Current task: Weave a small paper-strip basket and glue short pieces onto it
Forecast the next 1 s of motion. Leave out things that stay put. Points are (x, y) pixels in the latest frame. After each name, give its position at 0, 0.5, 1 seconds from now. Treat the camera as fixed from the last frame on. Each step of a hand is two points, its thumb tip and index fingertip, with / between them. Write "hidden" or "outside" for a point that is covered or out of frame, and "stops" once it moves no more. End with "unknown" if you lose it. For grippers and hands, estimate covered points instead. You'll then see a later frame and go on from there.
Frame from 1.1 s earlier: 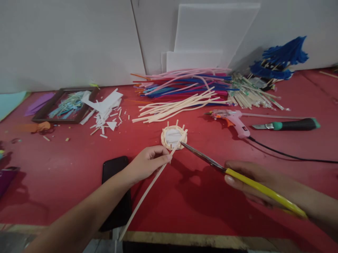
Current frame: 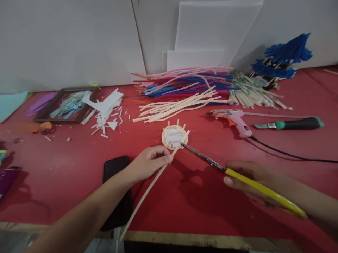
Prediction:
yellow and red handled scissors: (225, 170) (231, 174) (236, 183)
long cream paper strip: (148, 188) (156, 188) (156, 188)
left hand: (174, 158)/(168, 164) (170, 151)/(160, 147) (169, 142)/(163, 112)
right hand: (215, 183)/(231, 184) (222, 186)/(236, 190) (236, 189)/(248, 203)

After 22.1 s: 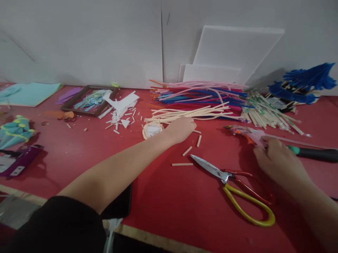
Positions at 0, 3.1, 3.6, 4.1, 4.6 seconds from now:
yellow and red handled scissors: (226, 179) hidden hidden (211, 180) (211, 180)
long cream paper strip: (182, 164) (184, 153) stops
pink hot glue gun: (255, 136) (239, 133) stops
left hand: (188, 128)/(189, 133) (176, 153)/(174, 153) stops

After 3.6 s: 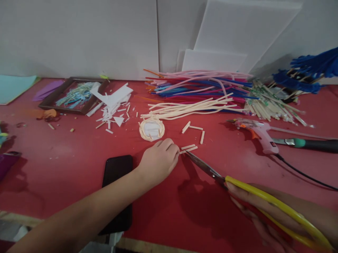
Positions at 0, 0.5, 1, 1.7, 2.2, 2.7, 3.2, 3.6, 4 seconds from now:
yellow and red handled scissors: hidden (218, 179) (217, 180) (219, 179) (221, 193) (220, 199) stops
long cream paper strip: (185, 151) (183, 150) (183, 151) (184, 151) (171, 141) hidden hidden hidden hidden
left hand: (176, 153)/(174, 155) (175, 152)/(173, 154) (176, 151)/(173, 154) (176, 152)/(174, 154) (164, 139)/(164, 145) (112, 112)/(114, 115) (164, 153)/(170, 150) (184, 159)/(184, 130) (192, 150)/(190, 128)

